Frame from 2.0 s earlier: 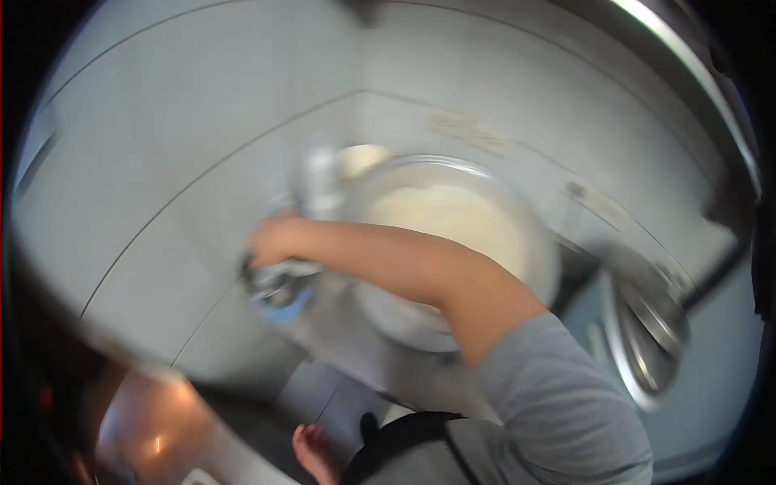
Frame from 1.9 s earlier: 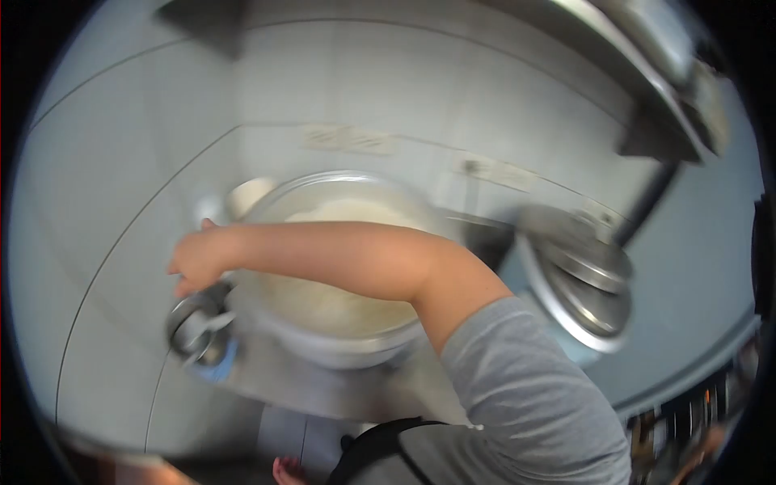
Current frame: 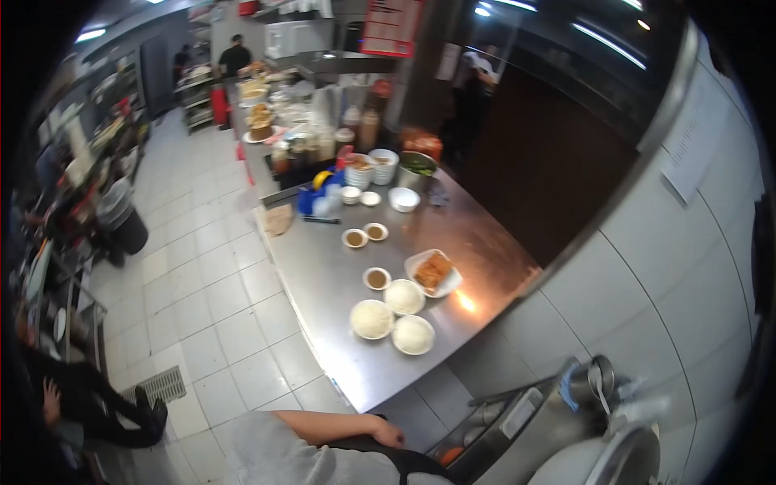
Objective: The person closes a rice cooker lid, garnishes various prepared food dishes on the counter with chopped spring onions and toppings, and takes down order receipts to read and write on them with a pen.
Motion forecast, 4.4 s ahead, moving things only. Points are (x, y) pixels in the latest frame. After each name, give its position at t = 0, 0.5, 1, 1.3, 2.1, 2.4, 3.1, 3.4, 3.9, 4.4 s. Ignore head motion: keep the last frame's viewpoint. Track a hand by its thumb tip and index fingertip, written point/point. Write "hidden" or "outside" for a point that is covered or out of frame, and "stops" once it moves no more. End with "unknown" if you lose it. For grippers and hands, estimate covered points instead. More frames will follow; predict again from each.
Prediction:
left hand: (415, 452)/(414, 447) (244, 385)/(241, 389) (163, 238)/(160, 244) (184, 182)/(180, 189) (205, 132)/(201, 139) (226, 123)/(224, 129) (285, 16)/(294, 16) (304, 5)/(313, 7) (242, 74)/(251, 71) (249, 110)/(252, 119)
right hand: (657, 481)/(655, 479) (477, 387)/(490, 370) (202, 277)/(206, 270) (217, 238)/(219, 234) (241, 154)/(250, 155) (256, 143)/(264, 146) (259, 144)/(263, 146) (259, 144)/(263, 144) (263, 144)/(264, 147) (262, 137)/(259, 139)

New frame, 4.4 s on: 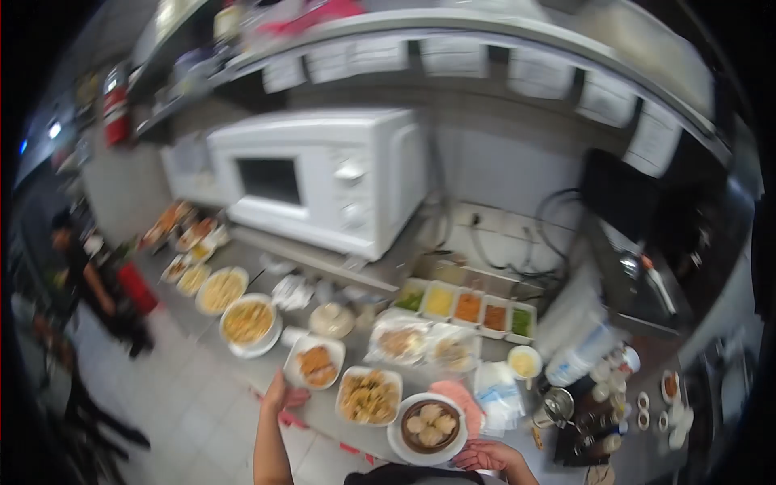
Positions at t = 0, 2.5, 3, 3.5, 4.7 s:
white square dish of fried rice: (193, 279) hidden hidden hidden (508, 441)

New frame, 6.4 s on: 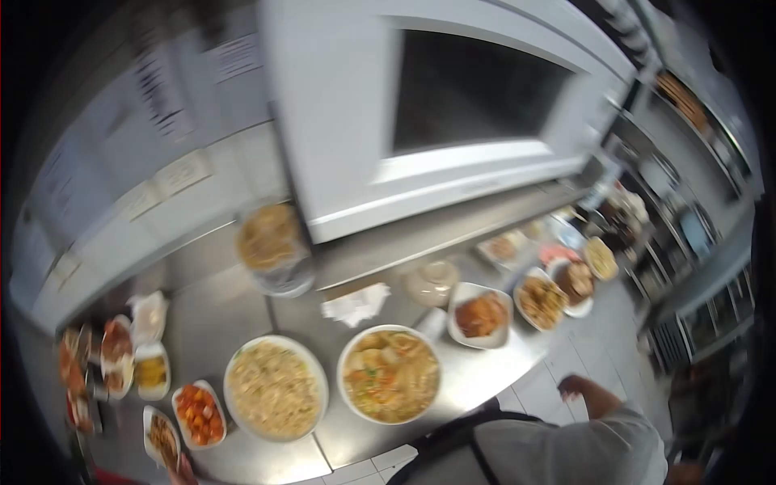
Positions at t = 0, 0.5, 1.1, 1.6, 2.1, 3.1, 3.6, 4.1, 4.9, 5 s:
white square dish of brown saucy stir-fry: (161, 439) (342, 413) (637, 233) (616, 199) (605, 198) stops
white plastic spoon: hidden hidden (572, 208) (573, 208) (581, 196) (587, 200) (576, 207) (582, 204) (594, 186) (589, 192)

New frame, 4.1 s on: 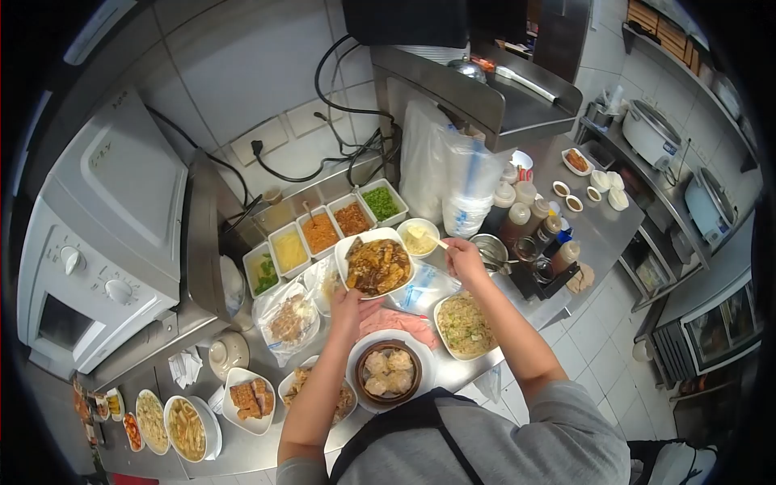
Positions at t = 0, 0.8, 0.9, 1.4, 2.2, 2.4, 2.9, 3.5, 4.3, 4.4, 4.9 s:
white square dish of brown saucy stir-fry: (376, 264) (376, 262) (375, 263) (366, 264) (366, 265) (369, 264) (373, 263) (376, 264) (401, 285) (414, 295) (476, 284)
white plastic spoon: (432, 239) (413, 220) (427, 224) (431, 244) (432, 245) (435, 238) (393, 250) (388, 236) hidden hidden hidden
small metal condiment spoon: hidden hidden hidden hidden hidden hidden hidden hidden hidden (522, 260) (535, 246)
left hand: (359, 293)/(362, 285) (360, 290)/(363, 283) (359, 291)/(363, 283) (349, 293)/(352, 282) (349, 294)/(352, 282) (353, 292)/(357, 282) (357, 290)/(361, 283) (360, 289)/(364, 281) (366, 321)/(376, 308) (376, 328)/(389, 313) (448, 318)/(452, 304)
right hand: (447, 247)/(439, 242) (442, 249)/(436, 235) (449, 250)/(444, 237) (449, 260)/(445, 252) (447, 252)/(442, 243) (450, 246)/(443, 243) (421, 263)/(413, 254) (421, 247)/(414, 237) (526, 253)/(533, 255) (531, 258)/(537, 259) (540, 244)/(538, 244)

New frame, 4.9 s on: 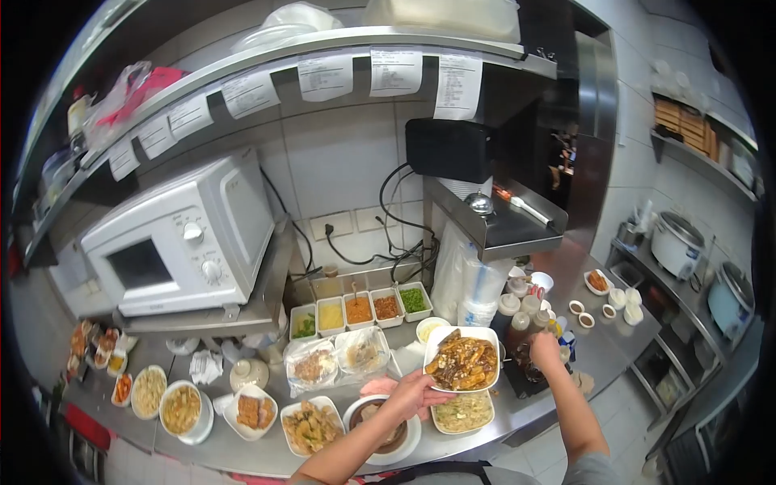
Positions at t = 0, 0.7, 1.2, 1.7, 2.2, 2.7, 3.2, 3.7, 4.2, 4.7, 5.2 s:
white square dish of brown saucy stir-fry: (462, 360) (489, 358) (501, 357) (509, 352) (465, 359) (513, 356) (610, 361) (576, 398) (526, 416) (567, 381) (573, 387)
small metal condiment spoon: (529, 347) (537, 348) (552, 318) (536, 324) (549, 343) hidden hidden hidden hidden hidden hidden
brown paper napkin: (583, 382) (583, 382) (583, 382) (583, 382) (583, 382) (583, 382) (586, 376) (588, 371) (601, 368) hidden hidden
left hand: (434, 380)/(441, 373) (470, 377)/(471, 369) (481, 378)/(484, 369) (488, 373)/(491, 365) (442, 386)/(444, 373) (478, 374)/(485, 362) (588, 378)/(590, 367) (571, 422)/(563, 411) (518, 448)/(510, 435) (543, 402)/(544, 392) (545, 403)/(547, 395)
right hand: (532, 345)/(532, 345) (539, 337)/(539, 339) (567, 316)/(566, 315) (566, 320)/(562, 318) (553, 334)/(556, 336) (554, 320)/(518, 320) (644, 353)/(614, 358) (595, 381)/(594, 373) (614, 357)/(608, 359) (580, 382)/(563, 375) (579, 382)/(557, 377)

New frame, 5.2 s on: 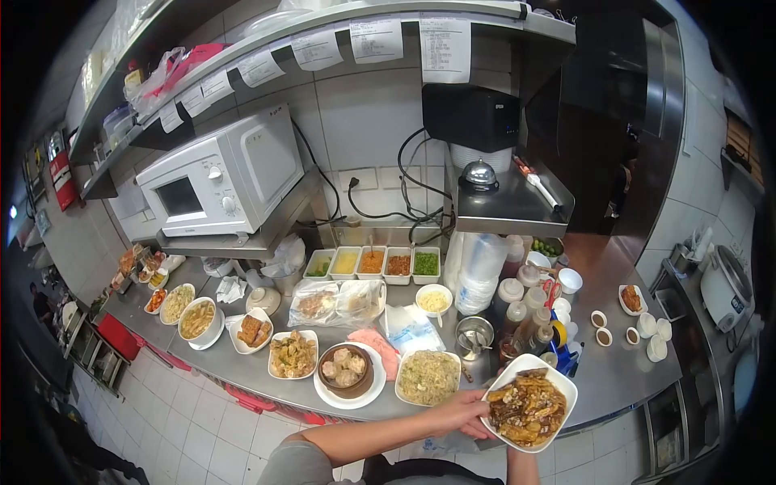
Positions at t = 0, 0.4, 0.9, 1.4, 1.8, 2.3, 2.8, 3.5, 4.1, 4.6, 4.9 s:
white square dish of brown saucy stir-fry: (529, 405) (532, 408) (532, 405) (576, 401) (629, 398) (673, 393) (668, 341) (667, 308) (650, 291) (609, 284) (603, 281)
brown paper napkin: hidden hidden (498, 451) (550, 465) (647, 427) hidden hidden hidden (672, 357) (635, 389) (635, 389)
left hand: (487, 408)/(499, 401) (487, 412)/(501, 404) (491, 410)/(504, 400) (539, 412)/(551, 401) (604, 412)/(611, 403) (657, 397)/(657, 394) (653, 349)/(652, 348) (657, 322)/(655, 320) (641, 305)/(639, 304) (605, 296)/(602, 296) (598, 292)/(596, 291)
right hand: (550, 404)/(529, 387) (552, 411)/(533, 395) (558, 417)/(533, 403) (599, 431)/(584, 420) (662, 424)/(655, 425) (674, 399)/(667, 386) (684, 336)/(669, 331) (688, 310)/(670, 315) (699, 327)/(684, 328) (663, 313)/(659, 311) (644, 307)/(641, 302)

